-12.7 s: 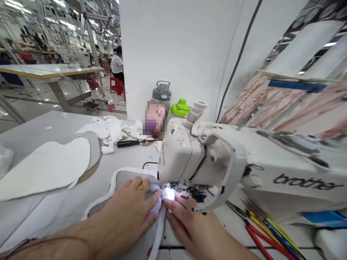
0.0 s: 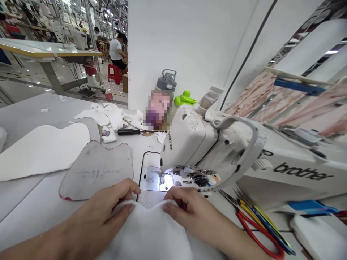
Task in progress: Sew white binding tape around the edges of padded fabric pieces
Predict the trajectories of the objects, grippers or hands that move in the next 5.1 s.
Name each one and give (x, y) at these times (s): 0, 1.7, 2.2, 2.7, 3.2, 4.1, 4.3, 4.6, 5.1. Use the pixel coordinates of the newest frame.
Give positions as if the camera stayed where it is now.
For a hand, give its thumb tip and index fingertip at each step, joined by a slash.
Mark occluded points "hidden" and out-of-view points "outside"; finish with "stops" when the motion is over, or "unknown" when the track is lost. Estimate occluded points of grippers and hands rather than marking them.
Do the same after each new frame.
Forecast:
grey curved sewing template: (99, 171) (99, 171) (99, 171) (99, 171) (104, 169) (130, 212) (137, 225) (142, 227) (142, 225)
white padded fabric piece: (149, 237) (145, 237) (146, 238) (156, 236) (140, 227) (145, 244) (144, 238) (143, 230) (143, 228)
right hand: (166, 206)/(168, 213) outside (169, 199)/(169, 201) (174, 193)/(175, 200) (174, 191)/(167, 189) (167, 197)/(157, 192) (163, 206)/(161, 205) (171, 221)/(166, 187) (172, 226)/(162, 209)

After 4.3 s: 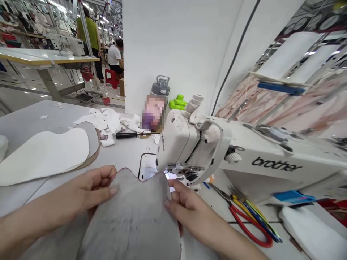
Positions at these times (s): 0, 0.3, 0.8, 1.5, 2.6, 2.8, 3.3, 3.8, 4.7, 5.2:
grey curved sewing template: (136, 219) (141, 224) (141, 224) (139, 221) (139, 221) (139, 221) (139, 222) (143, 225) (134, 195) (137, 179)
white padded fabric piece: (143, 232) (142, 226) (142, 224) (141, 222) (141, 221) (141, 222) (141, 222) (144, 225) (136, 199) (140, 181)
left hand: (122, 184)/(113, 192) (121, 195)/(117, 185) (122, 199)/(119, 200) (123, 196)/(128, 191) (121, 195)/(129, 195) (122, 197)/(131, 195) (124, 198)/(131, 199) (121, 239)/(144, 231) (140, 204)/(153, 196) (145, 186)/(154, 185)
right hand: (159, 202)/(158, 202) (168, 216)/(163, 186) (168, 221)/(159, 207) (168, 216)/(159, 201) (168, 216)/(158, 200) (169, 216)/(159, 200) (169, 217)/(159, 200) (166, 212)/(154, 200) (168, 203)/(157, 192) unknown

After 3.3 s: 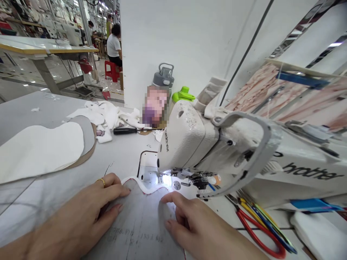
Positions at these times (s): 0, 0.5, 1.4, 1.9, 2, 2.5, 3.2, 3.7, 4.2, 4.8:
grey curved sewing template: (138, 227) (142, 231) (133, 197) (137, 179) (137, 179) (138, 173) (136, 174) (135, 172) (132, 170) (125, 180)
white padded fabric piece: (139, 229) (143, 232) (135, 202) (138, 183) (138, 183) (139, 176) (138, 178) (136, 175) (133, 172) (126, 184)
left hand: (120, 201)/(128, 201) (117, 247)/(143, 238) (139, 209)/(153, 199) (145, 187)/(154, 186) (145, 186)/(155, 185) (145, 185)/(155, 182) (144, 181)/(155, 180) (142, 186)/(158, 194) (141, 183)/(156, 185) (141, 184)/(155, 183)
right hand: (171, 223)/(160, 203) (168, 218)/(154, 203) (170, 207)/(157, 194) unknown

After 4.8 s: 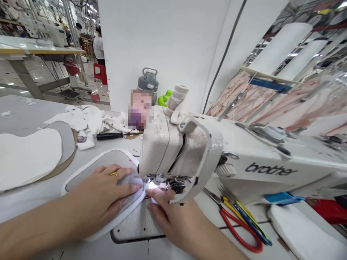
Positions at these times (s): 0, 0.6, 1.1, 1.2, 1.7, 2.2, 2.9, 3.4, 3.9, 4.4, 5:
grey curved sewing template: (106, 189) (99, 204) (108, 207) (108, 207) (108, 194) (111, 189) (110, 182) (106, 182) (103, 186) (101, 199) (109, 215)
white padded fabric piece: (106, 193) (99, 207) (108, 209) (108, 209) (108, 197) (112, 192) (110, 185) (106, 185) (103, 189) (102, 202) (110, 218)
left hand: (123, 191)/(139, 189) (133, 199)/(133, 198) (126, 207)/(133, 203) (126, 206)/(134, 203) (132, 204)/(134, 216) (128, 200)/(139, 203) (127, 189)/(140, 189) (128, 187)/(129, 194) (128, 186)/(127, 193) (128, 189)/(133, 187) (123, 198)/(133, 195)
right hand: (153, 201)/(147, 193) (151, 210)/(143, 205) (153, 203)/(148, 196) (153, 205)/(148, 198) (153, 208)/(147, 201) (152, 213)/(144, 204) (152, 209)/(147, 201) (152, 205)/(147, 196) (153, 210)/(147, 197) (151, 208)/(145, 195) (149, 206)/(144, 193)

